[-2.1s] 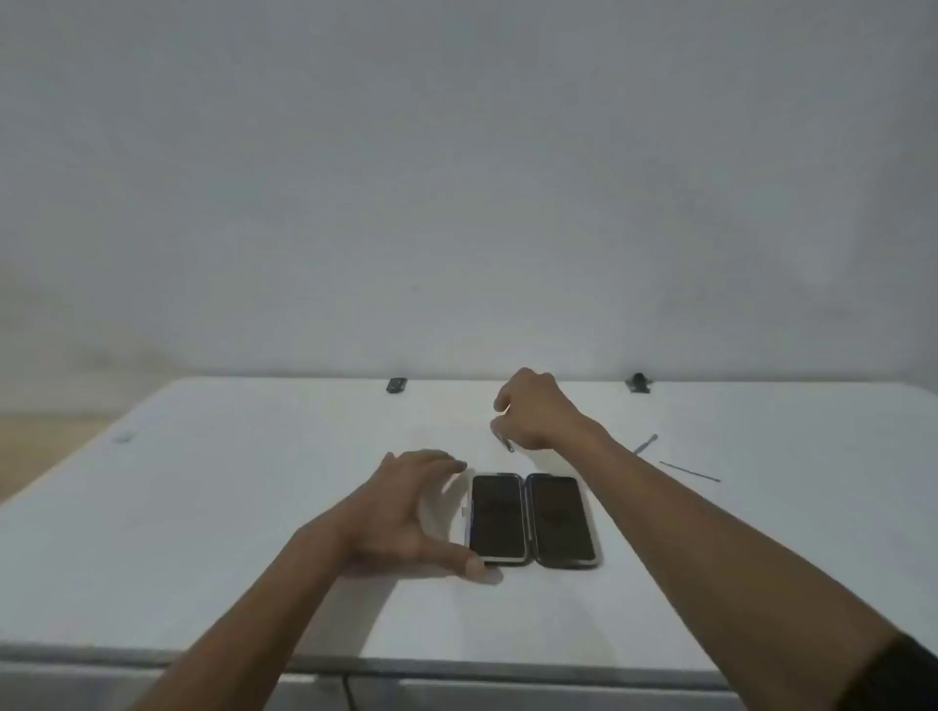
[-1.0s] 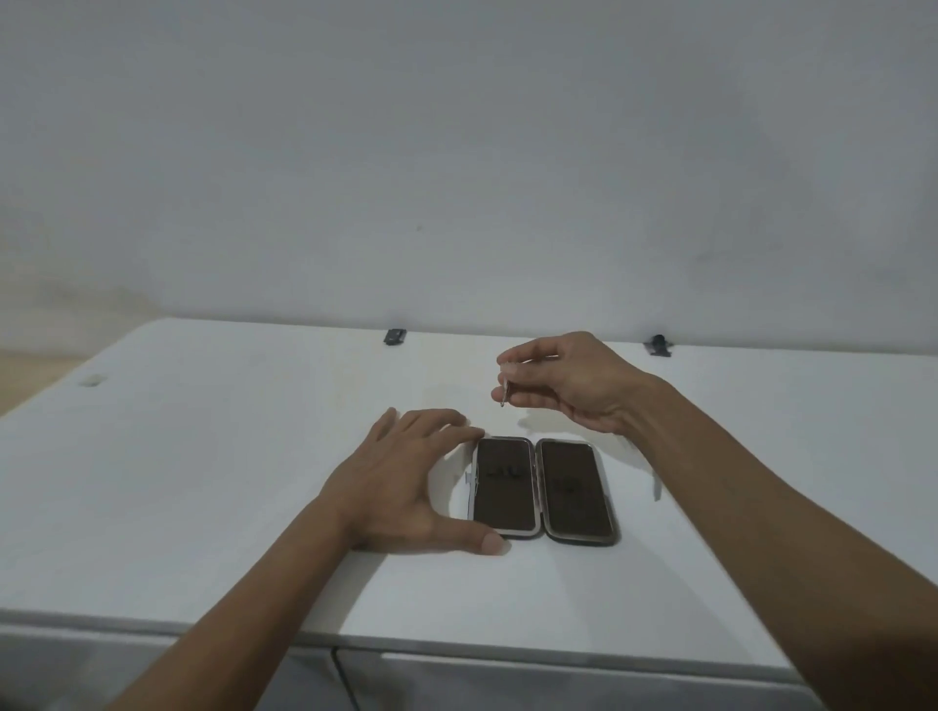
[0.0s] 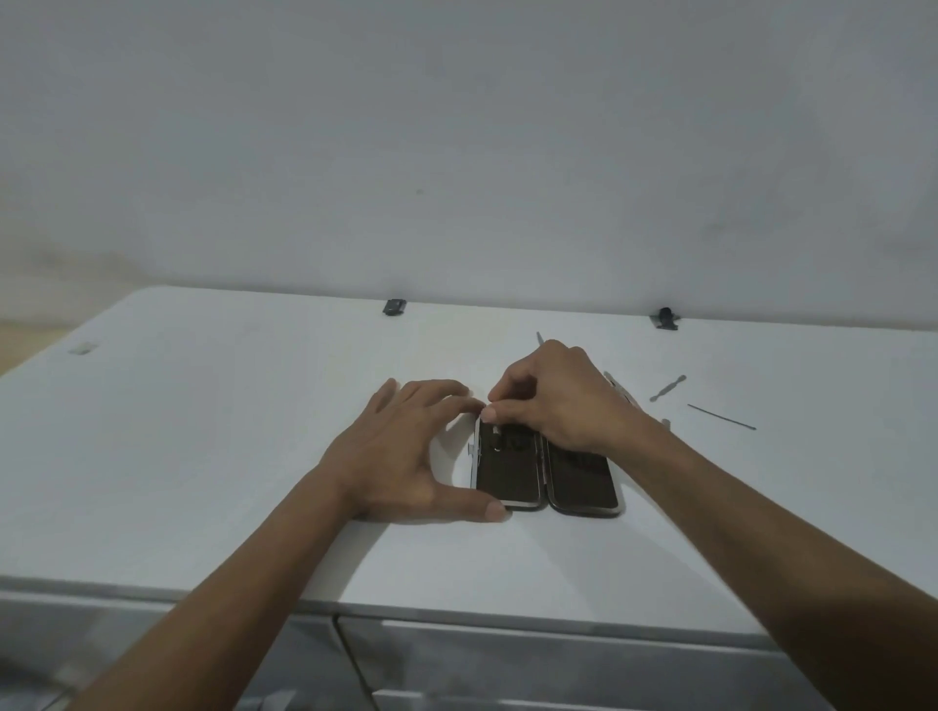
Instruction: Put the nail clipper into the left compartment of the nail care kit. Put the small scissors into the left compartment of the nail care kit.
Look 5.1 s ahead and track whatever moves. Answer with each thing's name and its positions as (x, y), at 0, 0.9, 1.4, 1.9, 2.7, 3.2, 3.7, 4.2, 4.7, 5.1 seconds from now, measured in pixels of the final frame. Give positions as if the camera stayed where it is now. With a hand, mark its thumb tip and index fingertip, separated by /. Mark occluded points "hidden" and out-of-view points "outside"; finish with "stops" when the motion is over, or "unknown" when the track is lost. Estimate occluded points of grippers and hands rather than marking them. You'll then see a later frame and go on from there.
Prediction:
small silver scissors: (542, 349) (542, 349) (542, 349) (542, 349) (547, 355) (551, 340) (548, 320) (538, 397) (518, 480) (516, 474)
right hand: (482, 412)/(491, 407) (486, 456)/(491, 421) (483, 457)/(488, 423) (482, 457)/(489, 425) (542, 366)/(559, 355) (548, 367)/(562, 358) (547, 345)/(570, 320) (545, 431)/(537, 399) (514, 517)/(511, 488) (514, 506)/(512, 480)

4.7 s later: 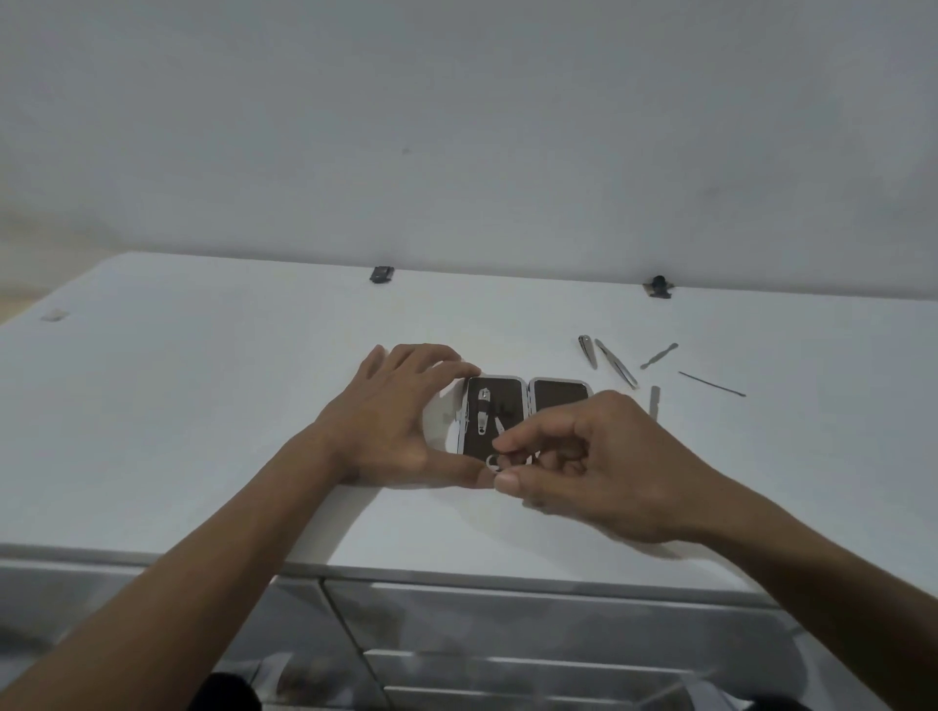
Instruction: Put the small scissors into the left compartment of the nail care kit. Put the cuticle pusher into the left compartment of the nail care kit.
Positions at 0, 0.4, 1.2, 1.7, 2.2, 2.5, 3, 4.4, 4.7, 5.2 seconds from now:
silver clipper-shaped cuticle tool: (588, 350) (588, 350) (588, 350) (588, 350) (588, 350) (588, 352) (588, 353) (508, 382) (508, 397) (509, 410)
right hand: (500, 480)/(497, 453) (500, 470)/(498, 445) (494, 455)/(479, 431) (501, 457)/(478, 449) (498, 454)/(480, 452) (568, 330)/(559, 328) (586, 348)/(594, 338) (499, 362)/(508, 359) (499, 378)/(507, 379) (502, 386)/(505, 387)

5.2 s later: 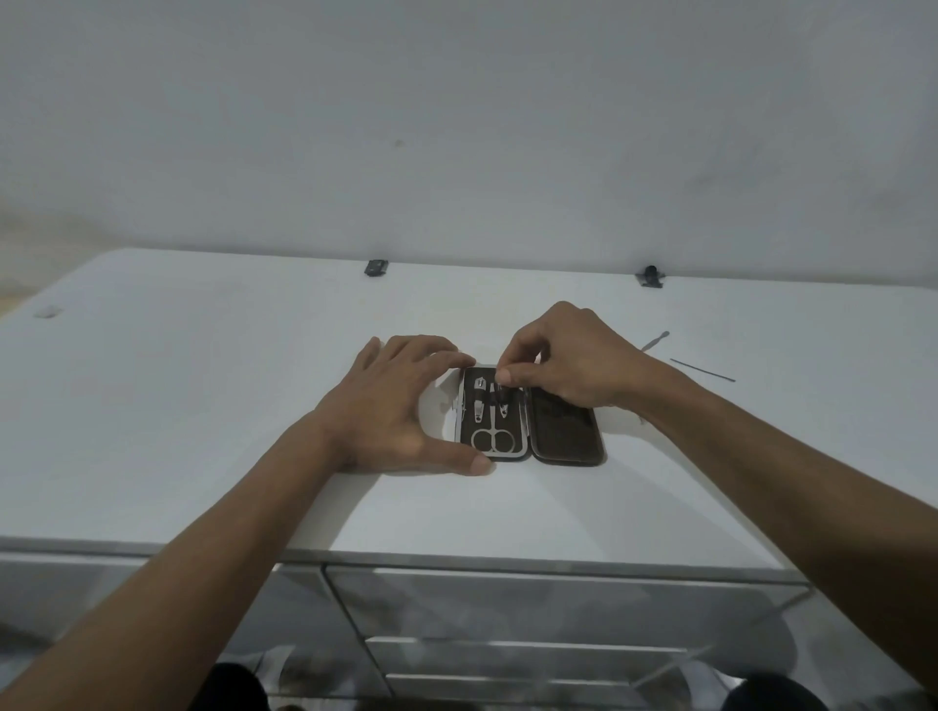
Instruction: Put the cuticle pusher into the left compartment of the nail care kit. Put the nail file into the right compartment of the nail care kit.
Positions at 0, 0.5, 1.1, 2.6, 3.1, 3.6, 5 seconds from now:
flat metal nail file: (643, 401) (643, 401) (643, 401) (656, 399) (656, 401) (663, 401) (556, 363)
right hand: (497, 374)/(500, 376) (497, 377)/(499, 381) (511, 372)/(505, 373) (638, 413)/(655, 380) (653, 411)/(652, 379) (656, 403)/(653, 373) (554, 349)/(553, 328)

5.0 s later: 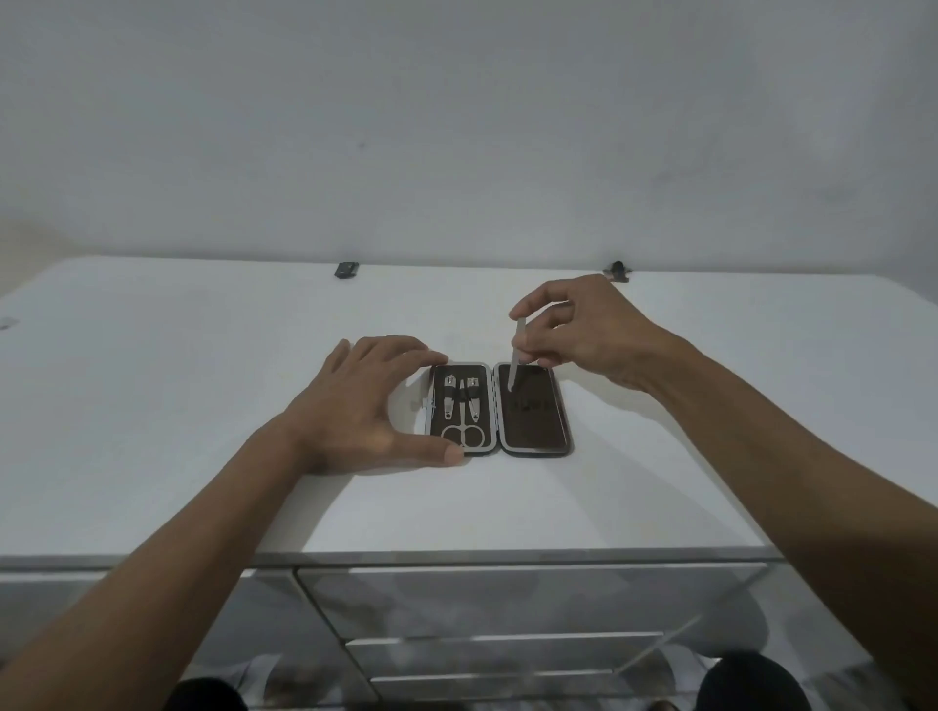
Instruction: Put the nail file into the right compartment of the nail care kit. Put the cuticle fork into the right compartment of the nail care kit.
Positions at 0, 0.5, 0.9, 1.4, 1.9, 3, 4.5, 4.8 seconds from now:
flat metal nail file: (516, 356) (513, 366) (512, 373) (511, 391) (514, 407) (515, 414) stops
long silver tweezer-like tool: hidden hidden hidden hidden hidden hidden (560, 339) (558, 308)
right hand: (520, 344)/(519, 325) (520, 357)/(516, 338) (513, 363)/(511, 347) (507, 372)/(502, 364) (515, 404)/(500, 375) (513, 424)/(506, 381) (577, 338)/(591, 346) (548, 311)/(551, 295)

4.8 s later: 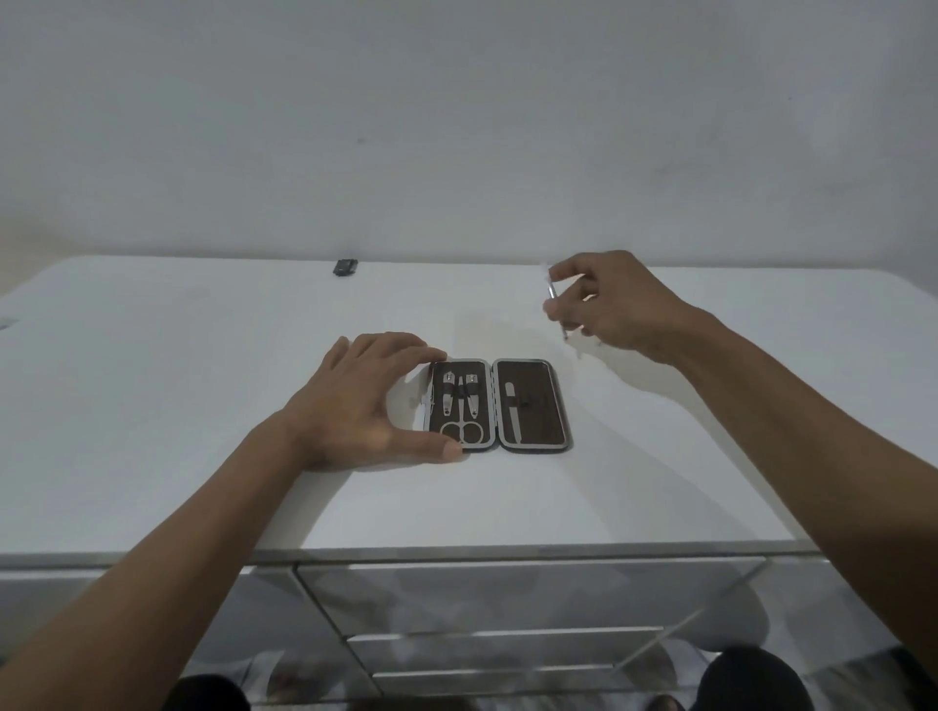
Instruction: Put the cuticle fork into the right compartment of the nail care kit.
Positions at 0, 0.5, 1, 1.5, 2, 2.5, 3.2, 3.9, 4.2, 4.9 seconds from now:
long silver tweezer-like tool: (555, 303) (529, 326) (524, 354) (525, 381) (524, 395) (524, 399) (526, 408) stops
right hand: (546, 306)/(549, 291) (523, 336)/(524, 292) (520, 359)/(519, 323) (518, 380)/(520, 353) (518, 400)/(512, 362) (516, 408)/(517, 371) (520, 424)/(516, 380) (602, 306)/(609, 304) (608, 328)/(668, 324) (596, 328)/(616, 307)

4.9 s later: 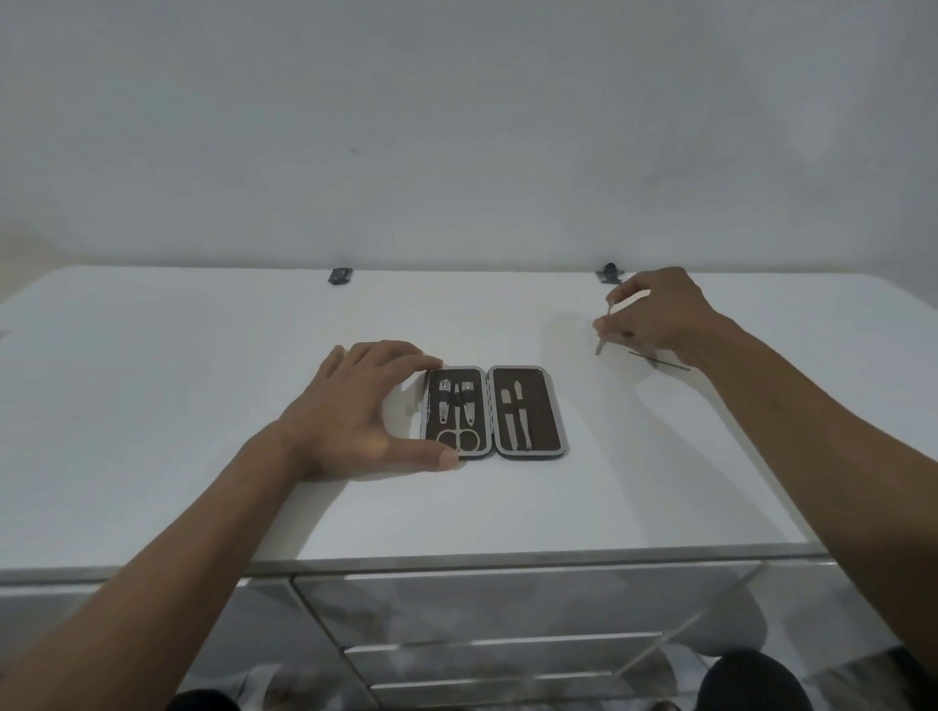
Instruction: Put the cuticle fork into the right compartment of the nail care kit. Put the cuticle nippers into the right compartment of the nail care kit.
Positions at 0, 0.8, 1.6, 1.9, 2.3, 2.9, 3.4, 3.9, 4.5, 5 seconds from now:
slim double-ended cuticle tool: (604, 328) (533, 363) (531, 395) (532, 399) (533, 404) (533, 407) (534, 407) (534, 418) stops
right hand: (590, 334)/(610, 314) (529, 345)/(532, 336) (520, 375)/(527, 369) (529, 376)/(528, 372) (550, 382)/(524, 370) (559, 391)/(521, 384) (531, 410)/(527, 374) (531, 419)/(527, 383) (531, 421)/(528, 383) (625, 346)/(630, 342)

